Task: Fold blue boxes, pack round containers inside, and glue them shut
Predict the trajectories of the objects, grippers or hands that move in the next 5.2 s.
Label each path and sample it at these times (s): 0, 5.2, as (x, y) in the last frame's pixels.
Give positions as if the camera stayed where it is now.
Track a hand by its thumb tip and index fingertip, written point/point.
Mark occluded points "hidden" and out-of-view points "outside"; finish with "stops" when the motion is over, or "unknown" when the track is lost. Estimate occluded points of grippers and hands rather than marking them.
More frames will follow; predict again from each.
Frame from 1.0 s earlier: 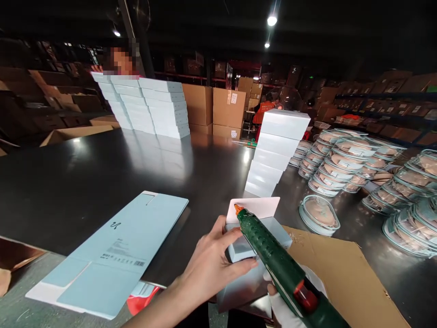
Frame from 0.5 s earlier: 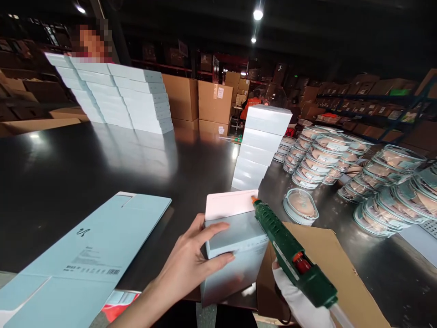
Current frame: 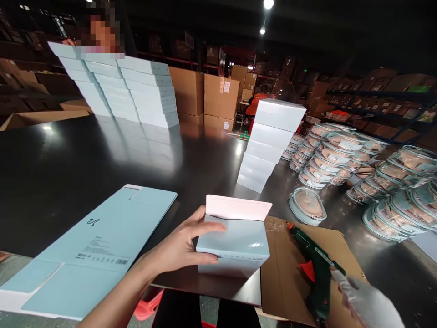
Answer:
green hot glue gun: (317, 264) (346, 286)

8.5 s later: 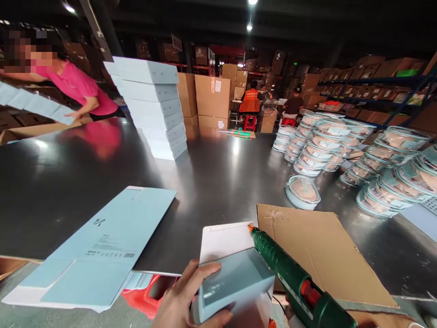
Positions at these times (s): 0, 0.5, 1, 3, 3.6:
green hot glue gun: hidden (318, 243) (308, 240) stops
light blue carton: (234, 278) (226, 298) (229, 304) (218, 254) (238, 237)
round clear container with blue rim: (302, 191) (302, 191) (302, 191) (309, 214) (243, 220)
left hand: (220, 310)/(218, 267) (208, 325)/(212, 276) (210, 305)/(202, 274) (190, 272)/(219, 224) (205, 257)/(212, 216)

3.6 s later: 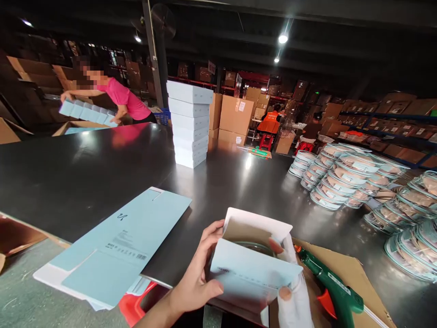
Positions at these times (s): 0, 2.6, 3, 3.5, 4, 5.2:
green hot glue gun: (335, 288) (344, 294) (339, 291) stops
light blue carton: (251, 269) (246, 262) (246, 263) (239, 267) hidden (239, 197)
light blue carton: (122, 244) (122, 244) (122, 244) (122, 244) (122, 244) (181, 294)
left hand: (218, 285)/(226, 238) (229, 271)/(238, 245) (232, 273)/(237, 244) (232, 269)/(242, 264) (205, 231)/(201, 209) (162, 284)/(149, 281)
right hand: (284, 283)/(277, 240) (352, 293)/(349, 310) (276, 277)/(296, 224) (264, 276)/(254, 263) unknown

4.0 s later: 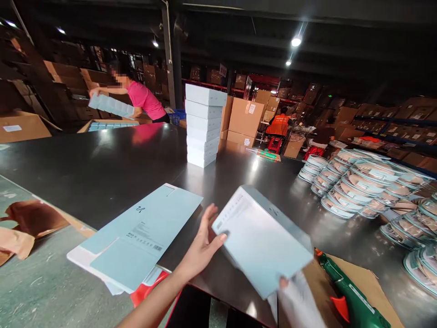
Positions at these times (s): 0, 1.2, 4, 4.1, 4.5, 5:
green hot glue gun: (352, 296) (352, 296) hidden hidden outside hidden
light blue carton: (142, 232) (199, 288) (235, 305) (233, 305) (232, 312) (231, 321)
left hand: (219, 229)/(215, 207) (184, 274)/(172, 270) outside/(239, 290) outside/(239, 292) unknown

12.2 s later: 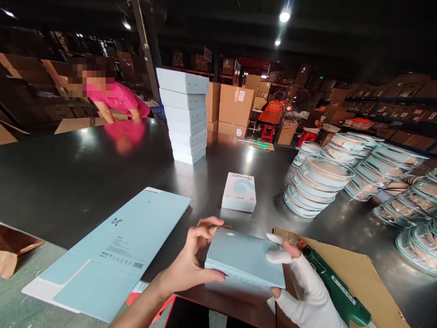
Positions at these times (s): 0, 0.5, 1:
light blue carton: (244, 262) (240, 262) (267, 191)
left hand: (222, 278)/(217, 234) (226, 275)/(237, 270) (187, 220)/(183, 205)
right hand: (272, 280)/(279, 241) (266, 287)/(256, 269) (262, 224)/(270, 203)

